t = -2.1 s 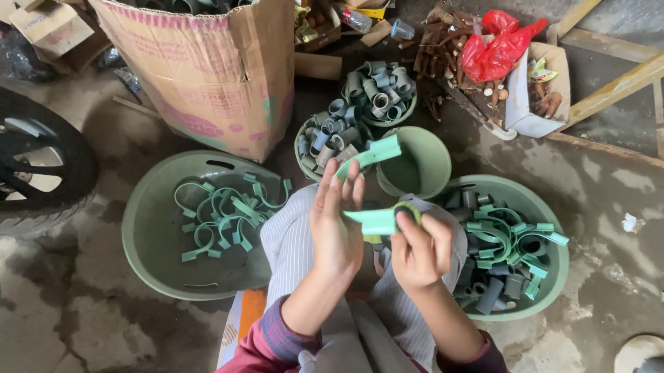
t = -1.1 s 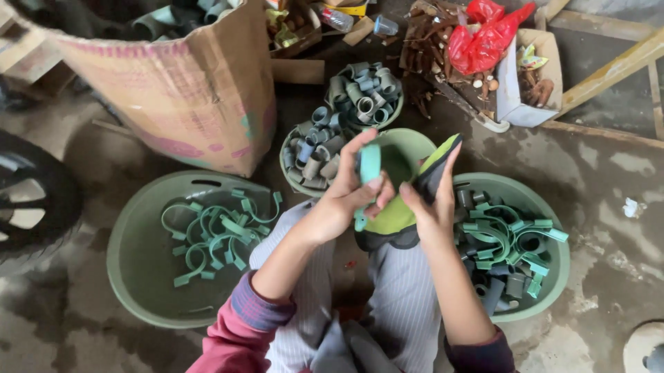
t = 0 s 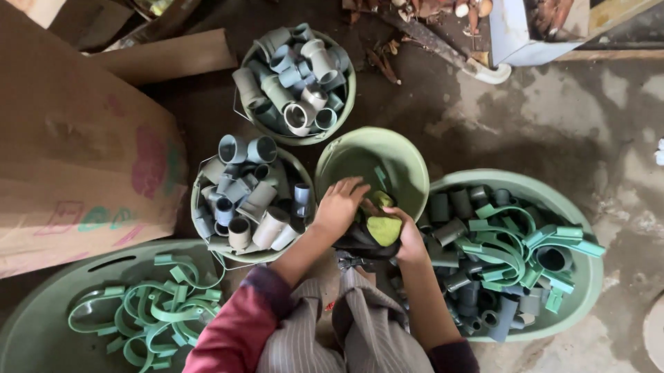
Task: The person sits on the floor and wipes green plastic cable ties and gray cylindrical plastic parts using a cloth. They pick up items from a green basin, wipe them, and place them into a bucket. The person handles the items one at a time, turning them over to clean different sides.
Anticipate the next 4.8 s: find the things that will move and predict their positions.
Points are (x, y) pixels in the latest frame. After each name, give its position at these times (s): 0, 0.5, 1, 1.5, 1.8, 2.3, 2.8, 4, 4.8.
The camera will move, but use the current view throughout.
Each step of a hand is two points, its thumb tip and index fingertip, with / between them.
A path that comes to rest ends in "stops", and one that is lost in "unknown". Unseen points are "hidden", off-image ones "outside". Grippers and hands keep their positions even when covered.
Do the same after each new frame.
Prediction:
yellow-green and black cloth: (378, 228) (288, 282) (224, 307) (188, 321) outside outside outside outside outside
green curved plastic clamp: (176, 313) (176, 313) (174, 316) (144, 326) outside outside outside outside outside
left hand: (359, 198)/(366, 187) (243, 312)/(249, 293) (184, 335)/(181, 324) (160, 329)/(154, 324) outside outside outside outside outside
right hand: (377, 207)/(367, 207) (260, 269)/(263, 256) (198, 311)/(185, 294) (174, 332)/(154, 313) outside/(60, 372) outside outside outside outside

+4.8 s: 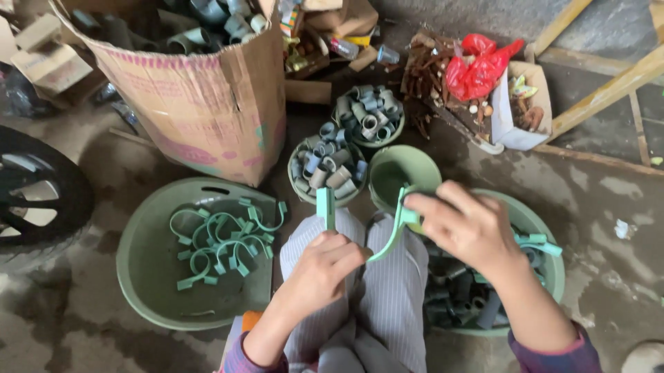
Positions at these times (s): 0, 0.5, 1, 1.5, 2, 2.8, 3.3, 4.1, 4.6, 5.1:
yellow-green and black cloth: (417, 216) (422, 216) (382, 222) (380, 229) (408, 221) (379, 211) (381, 219) (394, 234) (402, 235) (384, 236)
green curved plastic clamp: (380, 236) (364, 232) (357, 224) (363, 214) (351, 217) (330, 222) (352, 219) (337, 219) stops
left hand: (333, 262)/(362, 263) (349, 266)/(351, 278) (346, 266)/(347, 271) (357, 252)/(360, 256) (350, 248)/(367, 213) (315, 233)/(332, 222) (324, 227)/(324, 223) (294, 223)/(301, 240) (303, 221)/(303, 246) (322, 223)/(323, 242)
right hand: (433, 202)/(412, 205) (439, 195)/(427, 176) (398, 227)/(389, 218) (386, 232)/(368, 232) (430, 205)/(420, 188) (386, 227)/(374, 210) (391, 226)/(378, 217) (401, 226)/(379, 226) (420, 232)/(419, 214) (372, 260)/(368, 257)

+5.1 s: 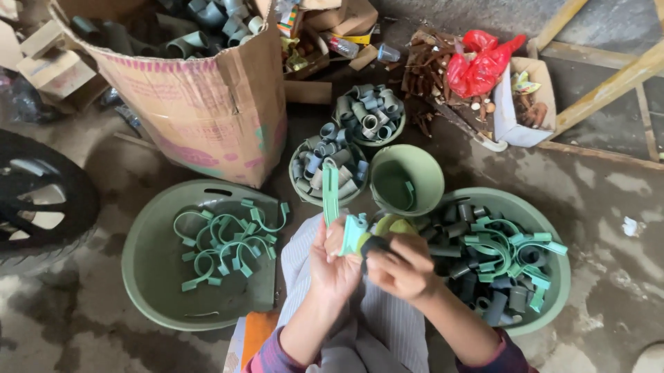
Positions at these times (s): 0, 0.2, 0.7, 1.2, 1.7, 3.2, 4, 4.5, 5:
yellow-green and black cloth: (386, 233) (385, 234) (387, 238) (380, 239) (385, 237) (395, 225) (384, 239) (392, 261) (381, 223)
green curved plastic clamp: (340, 216) (338, 213) (330, 213) (343, 238) (344, 257) (368, 220) (365, 264) (360, 268) (361, 219)
left hand: (324, 221)/(326, 239) (324, 207)/(328, 229) (310, 205)/(317, 228) (321, 206)/(329, 230) (337, 200)/(376, 195) (375, 240)/(374, 192) (356, 215)/(375, 207) (351, 218)/(362, 228) (350, 204)/(368, 180)
right hand: (374, 257)/(370, 253) (372, 261)/(364, 249) (376, 271)/(380, 263) (367, 269)/(349, 265) (374, 253)/(350, 246) (386, 177)/(377, 169) (369, 251)/(347, 245) (378, 310)/(347, 311) (382, 219)/(366, 210)

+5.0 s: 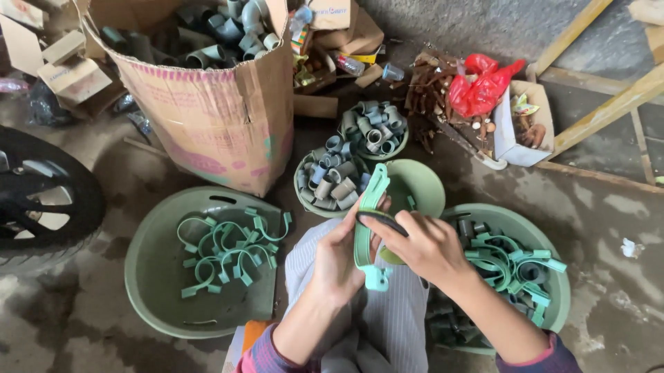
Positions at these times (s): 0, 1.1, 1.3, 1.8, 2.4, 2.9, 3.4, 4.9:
yellow-green and black cloth: (386, 232) (371, 209) (377, 216) (383, 222) (418, 248) (432, 235) (421, 247) (246, 251)
green curved plastic clamp: (366, 228) (351, 205) (354, 212) (357, 220) (380, 197) (408, 204) stops
green curved plastic clamp: (229, 257) (229, 257) (229, 257) (229, 257) (229, 257) hidden hidden (198, 245)
left hand: (356, 212)/(374, 191) (340, 228)/(308, 197) (339, 231)/(303, 234) (340, 230)/(336, 187) (370, 192)/(368, 171) (401, 189)/(396, 184) (388, 204)/(390, 208) (219, 253)/(223, 257)
right hand: (387, 228)/(372, 220) (378, 224)/(371, 200) (389, 220)/(378, 200) (393, 222)/(383, 206) (437, 210)/(444, 202) (440, 194)/(427, 208) (418, 215)/(409, 213) (229, 248)/(215, 244)

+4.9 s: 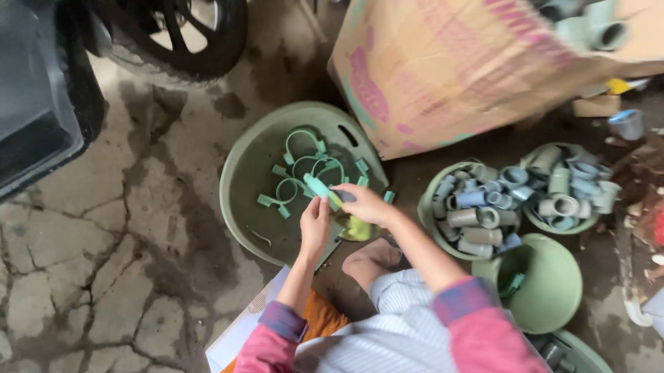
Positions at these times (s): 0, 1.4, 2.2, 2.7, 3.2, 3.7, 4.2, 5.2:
yellow-green and black cloth: (353, 220) outside outside outside outside outside outside outside
green curved plastic clamp: (322, 191) outside outside outside outside outside outside outside
left hand: (326, 200)/(323, 199) outside outside outside outside outside outside outside
right hand: (341, 207)/(328, 187) outside outside outside outside outside outside outside

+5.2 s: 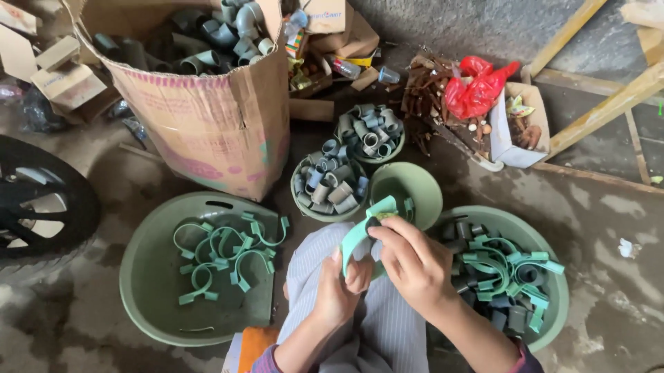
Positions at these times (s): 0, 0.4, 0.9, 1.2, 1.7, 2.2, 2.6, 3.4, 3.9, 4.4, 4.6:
yellow-green and black cloth: (376, 230) (359, 240) (355, 226) (362, 223) (391, 255) (397, 247) (406, 253) (389, 254) (387, 244) (388, 239) (381, 243)
green curved plastic clamp: (359, 233) (357, 218) (321, 213) (353, 214) (357, 215) (355, 222) (354, 228) (357, 283) (365, 269) (384, 254) (366, 256)
left hand: (336, 251)/(347, 285) (325, 262)/(376, 238) (324, 218)/(341, 198) (333, 223)/(340, 214) (333, 233)/(320, 234) (324, 229)/(322, 243) (311, 222)/(324, 253) (327, 291)/(332, 300) (348, 286)/(337, 282) (352, 220)/(368, 190) (353, 227)/(355, 184)
right hand: (392, 231)/(375, 229) (364, 253)/(355, 250) (361, 243)/(343, 235) (363, 237)/(350, 232) (395, 239)/(383, 236) (397, 245)/(383, 242) (432, 232)/(424, 223) (391, 252)/(384, 255) (358, 253)/(351, 250) (365, 253)/(361, 249) (359, 261)/(355, 258)

